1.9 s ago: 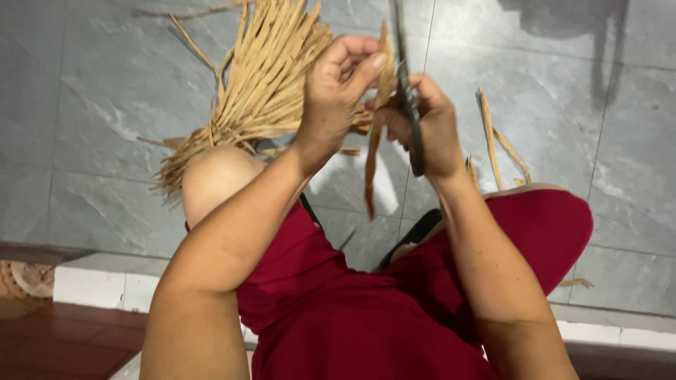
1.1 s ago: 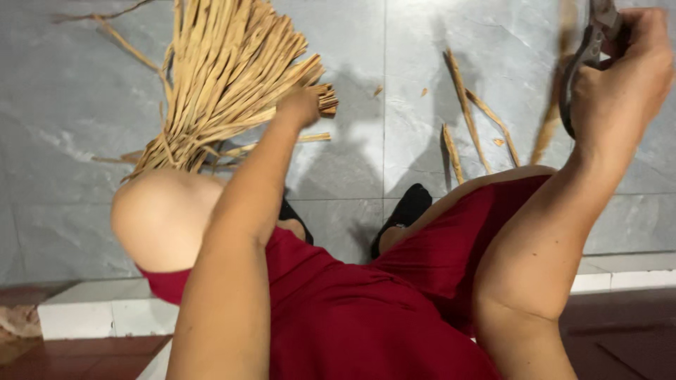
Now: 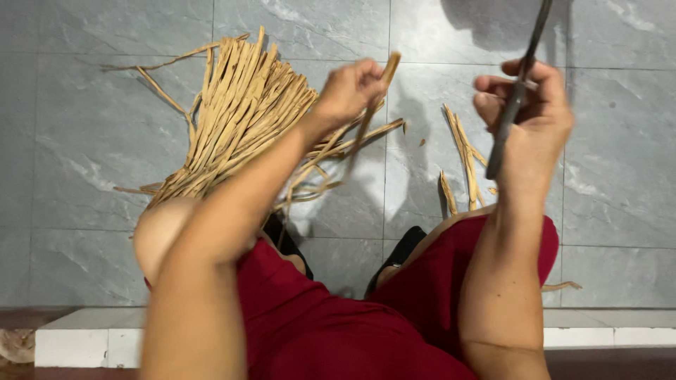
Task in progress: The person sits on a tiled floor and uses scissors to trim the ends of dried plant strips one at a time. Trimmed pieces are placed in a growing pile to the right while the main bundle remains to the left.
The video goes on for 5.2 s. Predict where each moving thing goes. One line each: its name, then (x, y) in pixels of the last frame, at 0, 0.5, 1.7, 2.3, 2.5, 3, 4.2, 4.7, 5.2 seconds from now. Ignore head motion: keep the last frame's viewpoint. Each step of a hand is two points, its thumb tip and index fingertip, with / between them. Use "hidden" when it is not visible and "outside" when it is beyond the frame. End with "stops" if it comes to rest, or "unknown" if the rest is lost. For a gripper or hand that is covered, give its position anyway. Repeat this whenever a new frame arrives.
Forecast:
dark metal scissors: (520, 87) (440, 99) (373, 125) (366, 127) (365, 124) (372, 121) (560, 122) (536, 105) (537, 95)
dried plant strip: (361, 132) (370, 183) (348, 165) (353, 177) (350, 177) (344, 170) (537, 114) (475, 147) hidden
dried plant strip: hidden hidden hidden hidden hidden hidden (373, 136) (355, 146) (430, 123)
dried plant strip: hidden hidden hidden hidden hidden hidden (350, 131) (337, 144) (337, 188)
left hand: (385, 86)/(381, 90) (387, 148)/(369, 143) (344, 108)/(347, 106) (340, 108)/(342, 112) (338, 105)/(338, 109) (339, 105)/(345, 98) (363, 149)/(362, 142) (362, 149)/(363, 144) (429, 130)/(433, 127)
right hand: (476, 93)/(506, 65) (393, 117)/(415, 87) (339, 167)/(365, 115) (335, 161)/(356, 119) (335, 158)/(354, 119) (340, 147)/(358, 126) (575, 146)/(580, 108) (515, 127)/(535, 96) (488, 96)/(513, 74)

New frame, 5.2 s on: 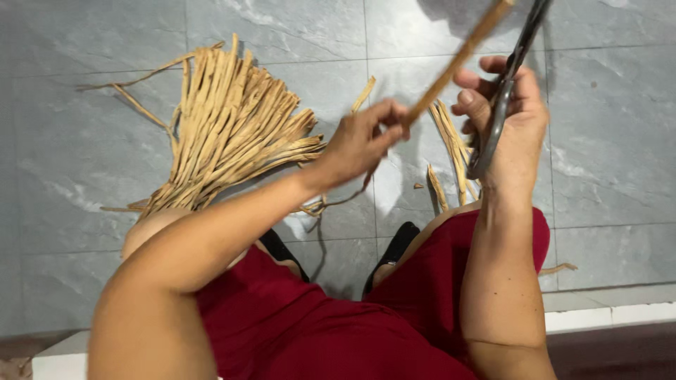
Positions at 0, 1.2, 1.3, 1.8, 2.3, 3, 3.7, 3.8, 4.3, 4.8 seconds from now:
dark metal scissors: (507, 84) (399, 110) (404, 112) (405, 113) (350, 136) (342, 138) (338, 138) (337, 138) (411, 126) (640, 202)
dried plant strip: (407, 119) (339, 172) (340, 173) (347, 184) (332, 165) (341, 186) (338, 184) (338, 185) (387, 149) (620, 198)
left hand: (406, 127)/(411, 123) (340, 137)/(339, 129) (340, 139)/(337, 131) (343, 146)/(345, 142) (311, 124)/(312, 121) (304, 121)/(310, 124) (301, 120)/(306, 120) (301, 120)/(306, 120) (301, 106)/(303, 98) (352, 152)/(349, 144)
right hand: (459, 90)/(482, 65) (354, 137)/(366, 105) (356, 135)/(373, 100) (350, 138)/(370, 101) (321, 188)/(340, 126) (313, 178)/(334, 133) (311, 172)/(322, 137) (311, 171)/(322, 136) (390, 112)/(392, 99) (617, 156)/(644, 136)

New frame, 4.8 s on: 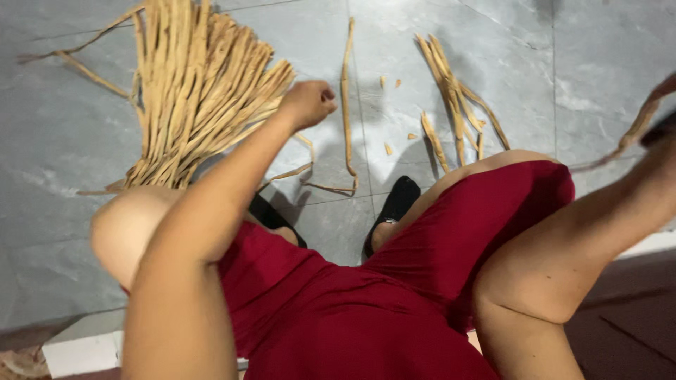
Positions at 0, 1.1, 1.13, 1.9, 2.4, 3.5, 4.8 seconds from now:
dark metal scissors: (661, 129) (534, 23) (530, 20) (467, 9) (396, 32) (393, 36) (388, 38)
dried plant strip: (637, 127) (495, 80) stops
dried plant strip: (346, 116) (370, 165) (370, 165) (355, 91) (349, 117) (317, 132) (325, 142)
left hand: (338, 106)/(334, 96) (374, 148)/(363, 136) (377, 151)/(368, 137) (361, 79)/(359, 81) (353, 120)/(356, 99) (322, 78)/(311, 73) (311, 75)/(307, 79)
right hand: (638, 77)/(673, 49) (490, 34)/outside (488, 35)/outside (417, 25)/outside (352, 65)/(363, 30) (337, 70)/(356, 32) (326, 63)/(350, 28)

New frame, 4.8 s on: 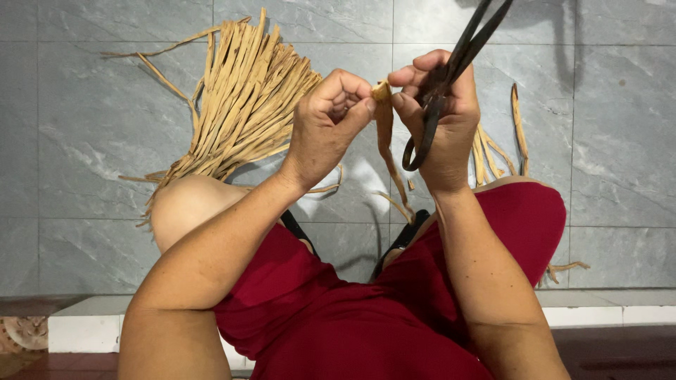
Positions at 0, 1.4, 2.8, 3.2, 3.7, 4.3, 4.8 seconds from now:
dark metal scissors: (446, 78) (388, 97) (377, 102) (372, 102) (369, 99) (380, 99) (624, 151)
dried plant strip: (387, 150) (378, 145) (375, 162) (368, 164) (363, 161) (365, 124) (604, 183)
left hand: (375, 98)/(371, 101) (351, 82)/(343, 82) (345, 84)/(344, 83) (342, 81)/(341, 78) (344, 83)/(342, 84) (331, 62)/(328, 51) (322, 65)/(315, 71)
right hand: (390, 90)/(416, 66) (358, 141)/(391, 89) (344, 144)/(378, 107) (344, 137)/(368, 107) (341, 130)/(367, 105) (365, 109)/(366, 96) (611, 128)/(615, 98)

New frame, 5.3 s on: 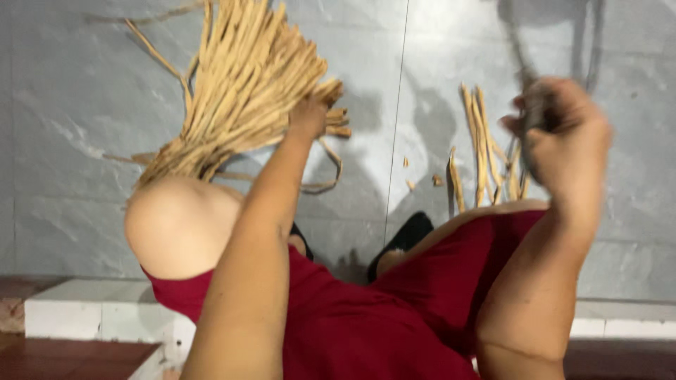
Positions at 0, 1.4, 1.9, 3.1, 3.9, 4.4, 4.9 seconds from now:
dark metal scissors: (530, 95) (470, 46) (451, 46) (399, 78) (384, 85) stops
dried plant strip: (306, 108) (379, 152) (378, 130) (383, 141) (371, 149) (367, 151) (363, 152)
left hand: (321, 115)/(323, 108) (395, 108)/(402, 87) (390, 76)/(375, 58) (357, 49)/(361, 38) (345, 47)/(349, 46) stops
right hand: (526, 123)/(521, 92) (409, 78)/(441, 33) (391, 79)/(420, 38) (353, 128)/(392, 65) (343, 125)/(377, 78) (341, 124)/(369, 82) (340, 114)/(364, 72)

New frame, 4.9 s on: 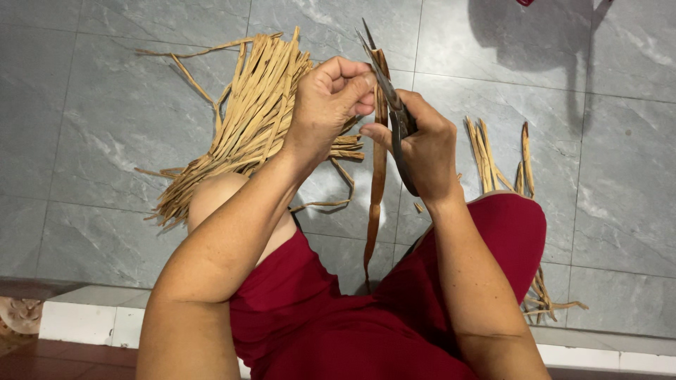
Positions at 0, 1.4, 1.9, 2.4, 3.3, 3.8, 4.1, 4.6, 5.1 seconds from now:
dark metal scissors: (395, 106) (605, 148) (523, 114) (499, 90) (424, 102) (418, 106) (416, 110) (424, 109) (425, 112)
dried plant strip: (379, 164) (568, 165) hidden hidden hidden hidden hidden hidden hidden
dried plant strip: hidden (333, 128) (324, 133) (379, 98) (388, 163) (380, 159) (383, 166) (379, 163) (383, 168)
left hand: (368, 77)/(372, 76) (337, 90)/(335, 84) (334, 147)/(334, 136) (386, 103)/(376, 92) (393, 102)/(386, 76) (386, 94)/(392, 84) stops
right hand: (361, 129)/(383, 95) (582, 157)/(603, 133) (501, 135)/(516, 107) (468, 112)/(492, 84) (387, 126)/(405, 108) (382, 134)/(393, 112) (383, 138)/(384, 117) (386, 135)/(398, 109) (380, 138)/(403, 112)

